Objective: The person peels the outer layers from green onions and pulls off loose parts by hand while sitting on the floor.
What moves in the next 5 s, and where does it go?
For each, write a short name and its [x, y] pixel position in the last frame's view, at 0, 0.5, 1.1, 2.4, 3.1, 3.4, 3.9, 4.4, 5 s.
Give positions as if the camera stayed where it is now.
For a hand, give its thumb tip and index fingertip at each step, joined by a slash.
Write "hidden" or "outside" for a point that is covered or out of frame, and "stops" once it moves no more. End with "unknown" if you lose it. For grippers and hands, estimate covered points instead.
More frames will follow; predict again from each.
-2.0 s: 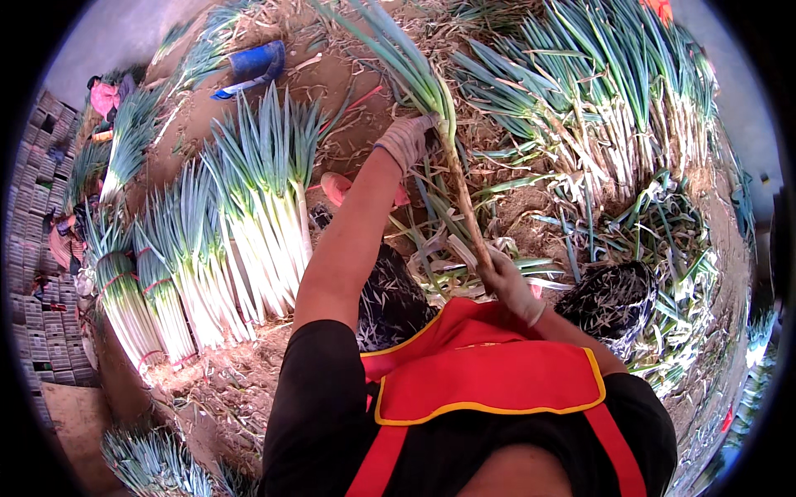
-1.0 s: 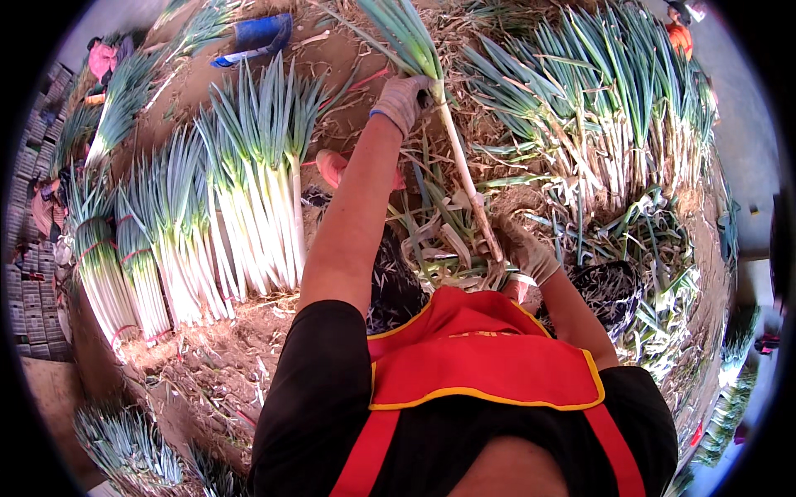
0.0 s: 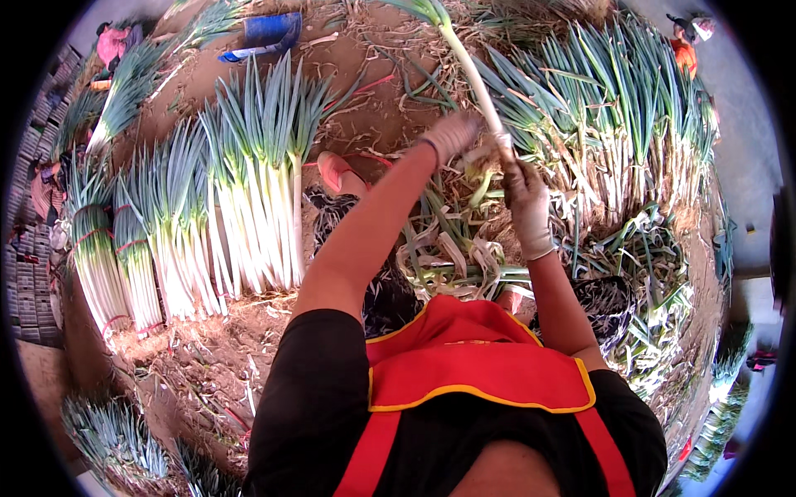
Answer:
green onion with long white stalk: [466, 62] [439, 89] [367, 87] [250, 214] [249, 87] [373, 14] [439, 30] [479, 15] [536, 92]
left hand: [479, 133]/[474, 134] [451, 85]/[454, 89] [360, 71]/[370, 76] [267, 219]/[258, 214] [235, 70]/[250, 58] [389, 23]/[383, 12] [453, 37]/[439, 7] [520, 66]/[520, 28] [538, 100]/[550, 64]
right hand: [514, 167]/[509, 165] [477, 162]/[462, 163] [542, 295]/[534, 303] [473, 258]/[469, 265] [450, 190]/[452, 174] [430, 162]/[450, 133] [524, 179]/[508, 179] [551, 202]/[523, 209] [548, 213]/[507, 214]

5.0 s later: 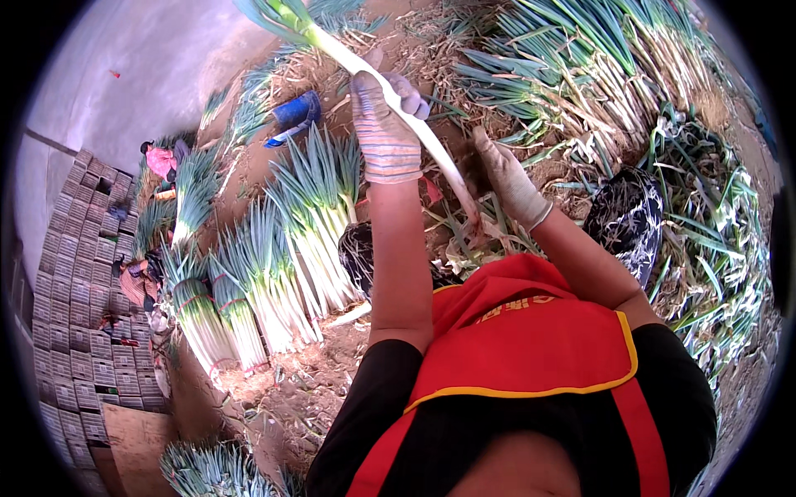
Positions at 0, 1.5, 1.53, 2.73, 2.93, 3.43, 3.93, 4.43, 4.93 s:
green onion with long white stalk: [367, 75] [386, 88] [385, 89] [401, 65] [401, 64] [404, 78] [356, 93] [354, 101] [374, 100]
left hand: [357, 80]/[375, 54] [341, 84]/[374, 39] [341, 85]/[368, 40] [414, 54]/[378, 41] [415, 52]/[379, 46] [362, 64]/[394, 46] [310, 86]/[321, 42] [312, 97]/[335, 80] [345, 96]/[367, 81]
right hand: [478, 134]/[461, 154] [487, 182]/[474, 185] [485, 181]/[472, 183] [501, 183]/[513, 136] [506, 166]/[507, 140] [509, 157]/[496, 168] [508, 195]/[491, 190] [490, 190]/[482, 211] [467, 216]/[469, 228]

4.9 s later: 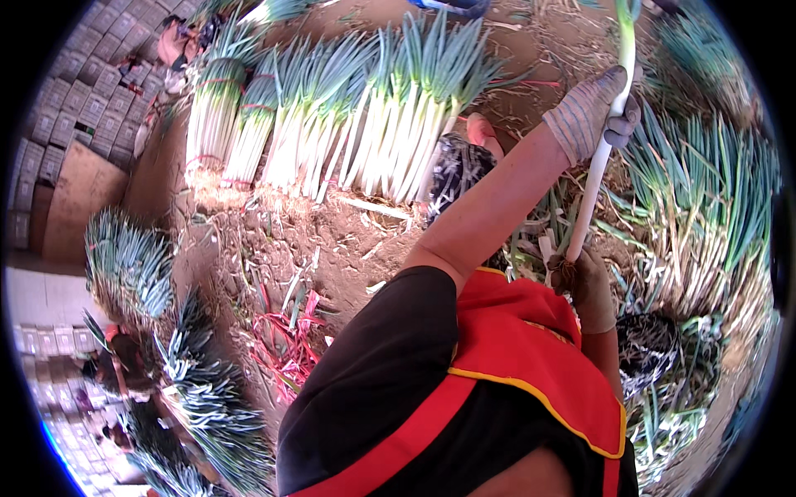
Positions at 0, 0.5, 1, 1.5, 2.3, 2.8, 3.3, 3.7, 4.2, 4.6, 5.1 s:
green onion with long white stalk: [621, 93] [411, 56] [395, 132] hidden hidden hidden hidden hidden hidden hidden hidden
small bunch of unpeeled green onions: hidden hidden hidden hidden [663, 199] [647, 199] [611, 187] stops
unpeeled green onions with brown skin: hidden hidden hidden hidden hidden hidden [643, 218] [625, 222] [620, 218] stops
green onion with thick leafy top: hidden hidden hidden hidden hidden hidden [683, 229] [683, 229] [683, 229] [659, 214] [641, 212]
left hand: [616, 67]/[635, 77] [419, 58]/[420, 57] [414, 133]/[406, 127] [417, 116]/[402, 107] [613, 188]/[621, 179] [617, 193]/[623, 182] [618, 197]/[624, 187] [616, 200]/[620, 190] [621, 200]/[623, 189] [616, 196]/[622, 186] [594, 165]/[598, 163]
right hand: [575, 246]/[565, 255] [557, 267]/[552, 274] [546, 277]/[545, 283] [521, 274]/[524, 260] [651, 242]/[660, 234] [641, 247]/[651, 247] [631, 227]/[644, 227] [621, 252]/[627, 255] [658, 256]/[678, 262] [621, 260]/[626, 249] [603, 250]/[605, 249]

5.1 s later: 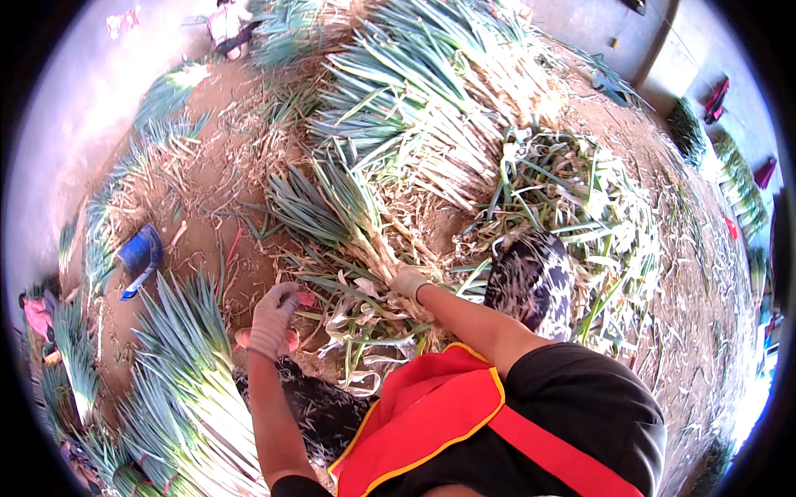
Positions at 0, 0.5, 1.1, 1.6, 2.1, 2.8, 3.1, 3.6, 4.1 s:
green onion with thick leafy top: [371, 226] [314, 232] [304, 252] [278, 250] [282, 232] [284, 242] [268, 254] [309, 260] [289, 262]
single green onion leaf: hidden hidden hidden hidden hidden hidden hidden [279, 205] [352, 213]
left hand: [297, 298]/[298, 289] [268, 240]/[275, 229] [288, 237]/[291, 226] [244, 232]/[247, 226] [284, 232]/[295, 234] [328, 262]/[335, 270] [294, 243]/[303, 241] [282, 239]/[287, 225] [247, 239]/[256, 234]
right hand: [394, 279]/[395, 273] [367, 312]/[362, 299] [299, 247]/[308, 232] [402, 316]/[405, 317] [352, 286]/[351, 281] [348, 277]/[347, 264] [344, 277]/[340, 266] [307, 255]/[312, 237] [353, 298]/[358, 290]

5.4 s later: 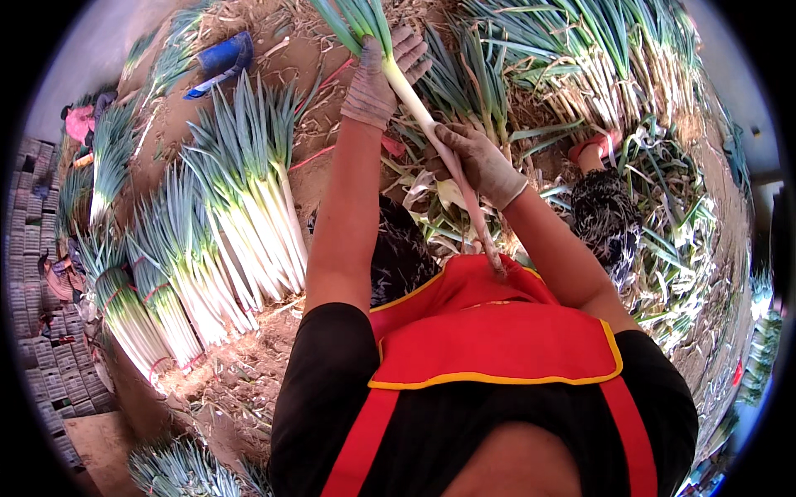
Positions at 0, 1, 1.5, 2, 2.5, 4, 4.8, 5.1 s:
green onion with thick leafy top: [404, 89] [390, 73] [381, 68] [393, 53] [395, 36] [404, 61] [403, 59] [419, 56]
left hand: [363, 46]/[406, 33] [370, 48]/[370, 44] [374, 46]/[373, 40] [379, 45]/[385, 38] [416, 54]/[407, 40] [408, 49]/[392, 44] [416, 50]/[394, 45] [438, 59]/[412, 48]
right hand: [452, 126]/[431, 132] [473, 224]/[470, 217] [461, 169]/[457, 150] [476, 156]/[468, 158] [433, 110]/[451, 92] [460, 118]/[450, 117] [462, 112]/[460, 111] [451, 110]/[452, 110]

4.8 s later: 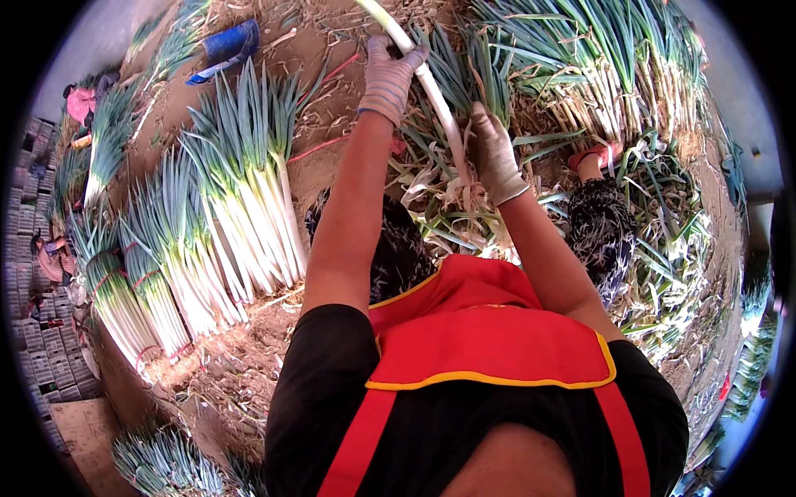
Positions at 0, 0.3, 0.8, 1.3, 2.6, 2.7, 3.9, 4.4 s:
green onion with thick leafy top: [413, 56] [429, 54] [432, 58] [418, 59] [375, 63] [365, 60] [227, 224] hidden
left hand: [426, 48]/[404, 41] [448, 59]/[422, 46] [444, 57]/[425, 50] [427, 51]/[415, 43] [347, 40]/[356, 41] [346, 39]/[350, 38] [243, 224]/[233, 222] [250, 237]/[247, 233]
right hand: [468, 112]/[465, 112] [457, 110]/[458, 110] [457, 102]/[457, 98] [471, 111]/[461, 110] [472, 197]/[465, 195] [477, 203]/[470, 204] [492, 236]/[495, 225] [505, 198]/[506, 200]

